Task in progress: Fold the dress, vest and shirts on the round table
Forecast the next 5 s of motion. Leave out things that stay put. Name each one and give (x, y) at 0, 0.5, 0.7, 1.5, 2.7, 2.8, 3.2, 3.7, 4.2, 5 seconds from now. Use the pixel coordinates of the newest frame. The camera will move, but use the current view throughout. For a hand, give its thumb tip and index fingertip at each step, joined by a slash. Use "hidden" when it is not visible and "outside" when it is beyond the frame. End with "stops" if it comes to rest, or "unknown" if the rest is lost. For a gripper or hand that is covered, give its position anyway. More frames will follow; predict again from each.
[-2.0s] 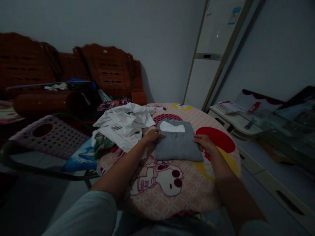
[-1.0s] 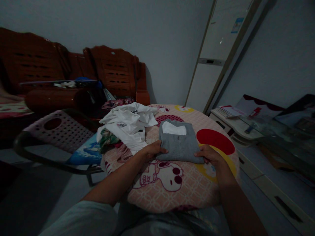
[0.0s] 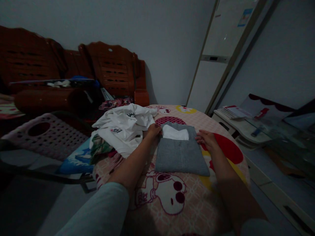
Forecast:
grey garment with white collar: (181, 149) (180, 150) (180, 150) (182, 155) (181, 156) stops
left hand: (164, 127)/(162, 125) (163, 126)/(161, 122) (163, 126)/(161, 124) (162, 154)/(165, 151) (166, 144)/(172, 140) (164, 144)/(170, 139) (160, 141)/(161, 139) (158, 141)/(160, 138) (171, 152)/(172, 141) (184, 153)/(188, 146)
right hand: (197, 134)/(199, 132) (195, 128)/(197, 129) (194, 130)/(196, 128) (204, 149)/(201, 150) (186, 162)/(185, 159) (183, 167)/(181, 163) (183, 164)/(181, 164) (190, 174)/(189, 175) (185, 161)/(186, 162) (195, 146)/(188, 141)

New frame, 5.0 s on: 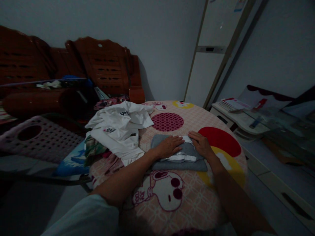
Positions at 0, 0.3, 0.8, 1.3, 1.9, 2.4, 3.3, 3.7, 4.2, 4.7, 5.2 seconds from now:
left hand: (181, 149)/(185, 142) (178, 140)/(181, 134) (170, 139)/(172, 135) (158, 138)/(157, 136) (159, 138)/(159, 135) (178, 146)/(178, 148) (183, 153)/(181, 152) (184, 154)/(181, 153) (182, 155)/(182, 154) stops
right hand: (192, 141)/(185, 136) (188, 146)/(182, 139) (180, 146)/(177, 140) (181, 145)/(177, 142) (183, 147)/(182, 144) (186, 145)/(183, 146) (185, 157)/(183, 153) (186, 152)/(185, 154) (185, 150)/(186, 154) stops

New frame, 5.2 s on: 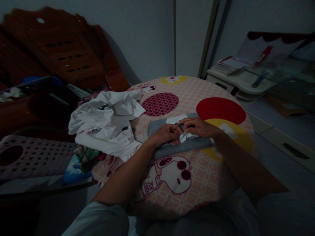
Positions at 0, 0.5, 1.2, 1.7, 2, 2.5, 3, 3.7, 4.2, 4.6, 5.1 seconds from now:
grey garment with white collar: (180, 136) (179, 136) (179, 136) (180, 136) (180, 137) (179, 137) (179, 136) (178, 135) (177, 136) (203, 102) (217, 99)
left hand: (182, 138)/(182, 135) (182, 139)/(182, 135) (182, 138)/(182, 135) (181, 138)/(182, 135) (181, 138)/(182, 135) (180, 139)/(182, 135) (164, 119)/(163, 117) (149, 115)/(148, 114) (150, 116)/(150, 114) (149, 115)/(150, 114) (151, 116)/(152, 115)
right hand: (184, 131)/(186, 135) (184, 132)/(187, 135) (184, 131)/(187, 135) (185, 131)/(187, 135) (185, 131)/(187, 135) (185, 132)/(187, 135) (185, 122)/(180, 117) (179, 113)/(176, 115) (171, 121)/(177, 121) (209, 88)/(212, 90) (227, 87)/(229, 89)

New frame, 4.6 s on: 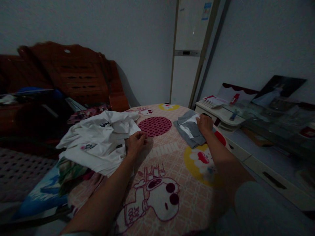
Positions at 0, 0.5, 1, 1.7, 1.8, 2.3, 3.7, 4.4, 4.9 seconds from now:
grey garment with white collar: (192, 128) (203, 127) (206, 128) stops
white T-shirt with black lettering: (101, 130) (101, 130) (101, 130) (101, 130) (104, 130) (111, 134) (154, 137) (159, 140) (159, 143)
left hand: (145, 136)/(146, 135) (147, 137)/(148, 136) (149, 139)/(150, 138) (136, 134)/(140, 130) (128, 132)/(132, 126) (137, 137)/(143, 132) (156, 143)/(158, 140) (131, 128)/(129, 134) (132, 132)/(131, 133)
right hand: (197, 118)/(199, 119) (210, 118)/(212, 120) (194, 126)/(196, 124) (179, 138)/(177, 135) (179, 138)/(177, 135) (179, 138)/(177, 136) (190, 129)/(191, 127) (189, 130)/(190, 127) (187, 131)/(188, 129)

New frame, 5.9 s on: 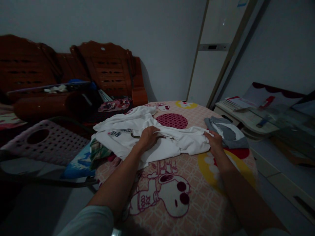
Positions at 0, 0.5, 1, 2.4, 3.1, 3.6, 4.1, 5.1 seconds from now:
white T-shirt with black lettering: (173, 141) (166, 139) (189, 141) (190, 157) (191, 160) (189, 148) (177, 127) (180, 131)
left hand: (157, 133)/(159, 132) (153, 129)/(154, 127) (164, 136)/(164, 139) (176, 141)/(172, 130) (175, 138)/(176, 141) (139, 120)/(138, 125) (141, 112)/(138, 109) (174, 150)/(179, 148)
right hand: (203, 132)/(205, 131) (182, 149)/(182, 135) (203, 131)/(204, 127) (192, 138)/(189, 132) (192, 138)/(188, 132) unknown

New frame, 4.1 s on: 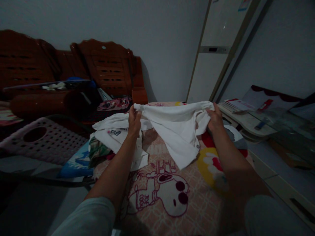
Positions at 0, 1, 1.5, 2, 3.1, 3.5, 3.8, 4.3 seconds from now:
white T-shirt with black lettering: (177, 128) (180, 132) (184, 136) (180, 134) (182, 141) (176, 148) (178, 150) (181, 149)
left hand: (141, 112)/(138, 108) (174, 150)/(179, 149) (169, 156)/(174, 153) (161, 135)/(160, 134) (168, 159)/(167, 162) (163, 147)/(160, 149) (171, 146)/(175, 142) (176, 156)/(180, 144)
right hand: (205, 112)/(209, 104) (198, 136)/(198, 136) (219, 132)/(220, 131) (206, 134)/(205, 131) (186, 181)/(187, 174) (179, 160)/(179, 160) (210, 136)/(208, 132) (225, 136)/(224, 134)

